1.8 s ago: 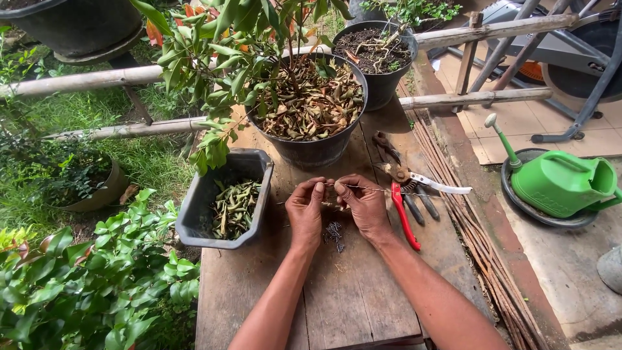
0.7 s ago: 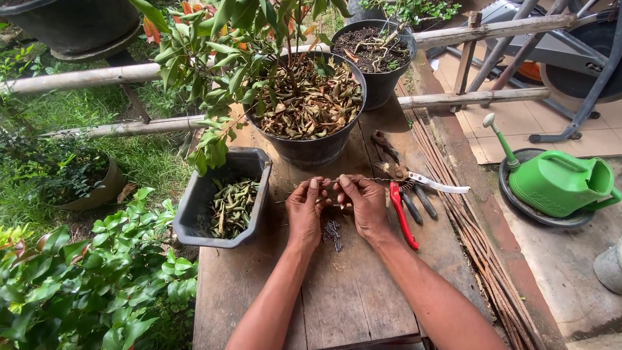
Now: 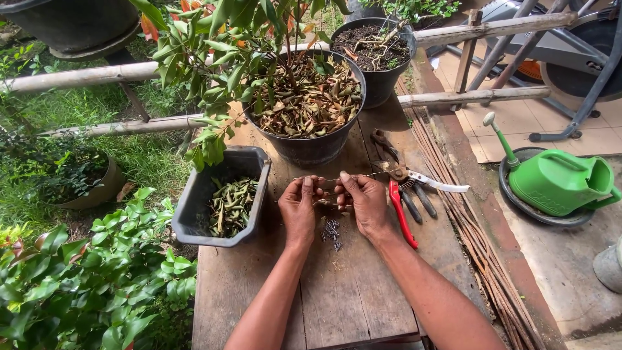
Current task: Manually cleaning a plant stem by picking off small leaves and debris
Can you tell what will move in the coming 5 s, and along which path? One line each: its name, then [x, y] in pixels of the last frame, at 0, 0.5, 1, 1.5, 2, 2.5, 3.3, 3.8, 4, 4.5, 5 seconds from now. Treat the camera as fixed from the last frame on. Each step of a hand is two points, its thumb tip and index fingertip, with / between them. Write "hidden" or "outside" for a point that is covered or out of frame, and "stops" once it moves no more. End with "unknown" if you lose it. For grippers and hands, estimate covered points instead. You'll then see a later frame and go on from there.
left hand: [308, 177]/[315, 177] [307, 180]/[315, 180] [314, 181]/[321, 177] [322, 182]/[328, 181] [322, 182]/[326, 179] [318, 179]/[324, 176] [324, 180]/[332, 183] [307, 179]/[321, 176] [319, 180]/[326, 174] stops

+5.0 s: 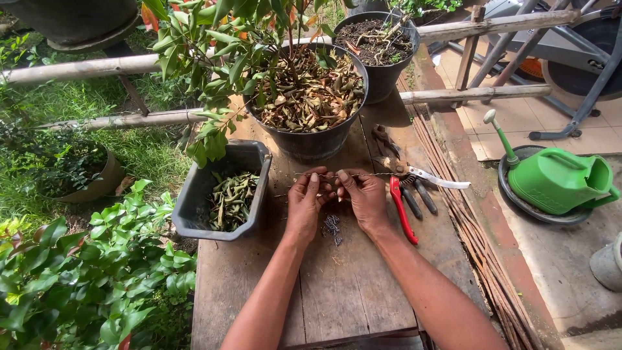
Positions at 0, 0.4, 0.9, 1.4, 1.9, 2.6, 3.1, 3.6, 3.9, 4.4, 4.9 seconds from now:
left hand: [316, 173]/[324, 168] [317, 173]/[323, 169] [318, 175]/[321, 170] [320, 174]/[323, 170] [318, 173]/[322, 170] [306, 169]/[316, 168] stops
right hand: [339, 171]/[338, 173] [339, 172]/[336, 175] [343, 170]/[337, 174] [342, 168]/[333, 173] [352, 166]/[339, 171] [357, 162]/[347, 165] [363, 159]/[349, 164] [366, 159]/[353, 166] [369, 158]/[356, 167] [377, 155]/[362, 164] [385, 153]/[369, 161]

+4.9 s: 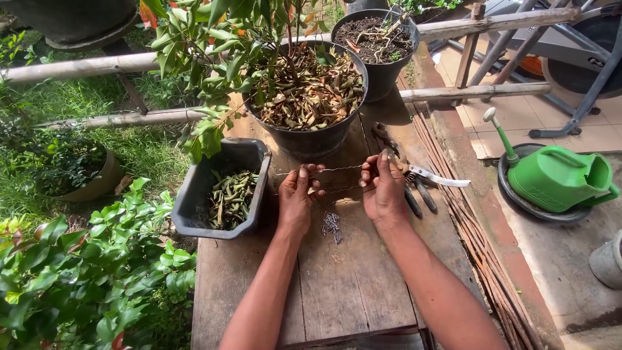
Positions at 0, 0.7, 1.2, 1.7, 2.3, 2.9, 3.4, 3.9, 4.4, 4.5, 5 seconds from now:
left hand: [304, 167]/[313, 166] [304, 168]/[314, 164] [305, 168]/[316, 164] [322, 172]/[332, 167] [322, 172]/[327, 170] [318, 172]/[331, 174] [324, 174]/[331, 172] [323, 173]/[331, 170] [318, 173]/[324, 172] [319, 171]/[324, 170] [305, 169]/[313, 169]
right hand: [386, 151]/[369, 159] [373, 153]/[357, 160] [358, 159]/[352, 160] [339, 169]/[338, 173] [340, 170]/[340, 174] [334, 174]/[335, 176] [333, 172]/[333, 175] [334, 172]/[334, 174] [345, 166]/[338, 175] [343, 167]/[338, 174] [339, 170]/[331, 178]

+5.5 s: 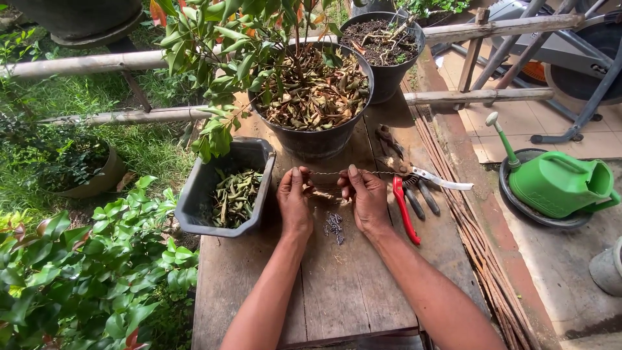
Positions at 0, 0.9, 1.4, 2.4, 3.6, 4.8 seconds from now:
left hand: [297, 169]/[306, 168] [301, 169]/[322, 171] [299, 171]/[318, 173] [310, 169]/[318, 173] [314, 170]/[318, 174] [313, 170]/[327, 170]
right hand: [351, 166]/[341, 173] [351, 166]/[339, 172] [358, 163]/[344, 170] [369, 158]/[352, 162] [378, 156]/[362, 162] [364, 161]/[356, 168]

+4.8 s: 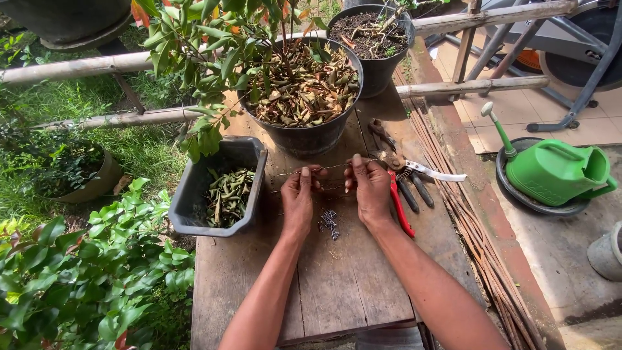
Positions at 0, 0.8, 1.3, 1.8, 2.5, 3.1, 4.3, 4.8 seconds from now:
left hand: [305, 167]/[319, 167] [313, 170]/[324, 168] [310, 170]/[324, 168] [302, 168]/[322, 167] [326, 174]/[328, 170] [309, 167]/[319, 166] [310, 169]/[312, 166] [300, 168]/[312, 166]
right hand: [356, 156]/[348, 164] [349, 159]/[342, 166] [334, 165]/[335, 172] [336, 166]/[334, 173] [329, 171]/[329, 176] [333, 166]/[330, 173] stops

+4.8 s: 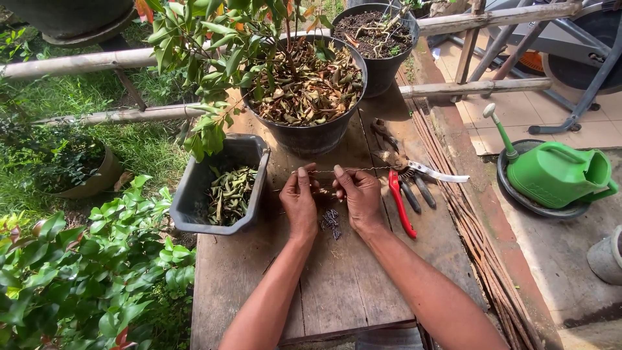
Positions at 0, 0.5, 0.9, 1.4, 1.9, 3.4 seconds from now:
thin wiry stem: [330, 171] [330, 171] [330, 170] [332, 168] [331, 169] [344, 169]
left hand: [303, 167]/[314, 165] [320, 171]/[318, 167] [317, 171]/[316, 166] [312, 170]/[310, 165] [307, 168]/[309, 165] [291, 195]/[309, 198]
right hand: [335, 167]/[335, 176] [332, 166]/[333, 176] [343, 162]/[339, 169] [348, 159]/[342, 166] [344, 161]/[341, 169] [371, 154]/[367, 160]

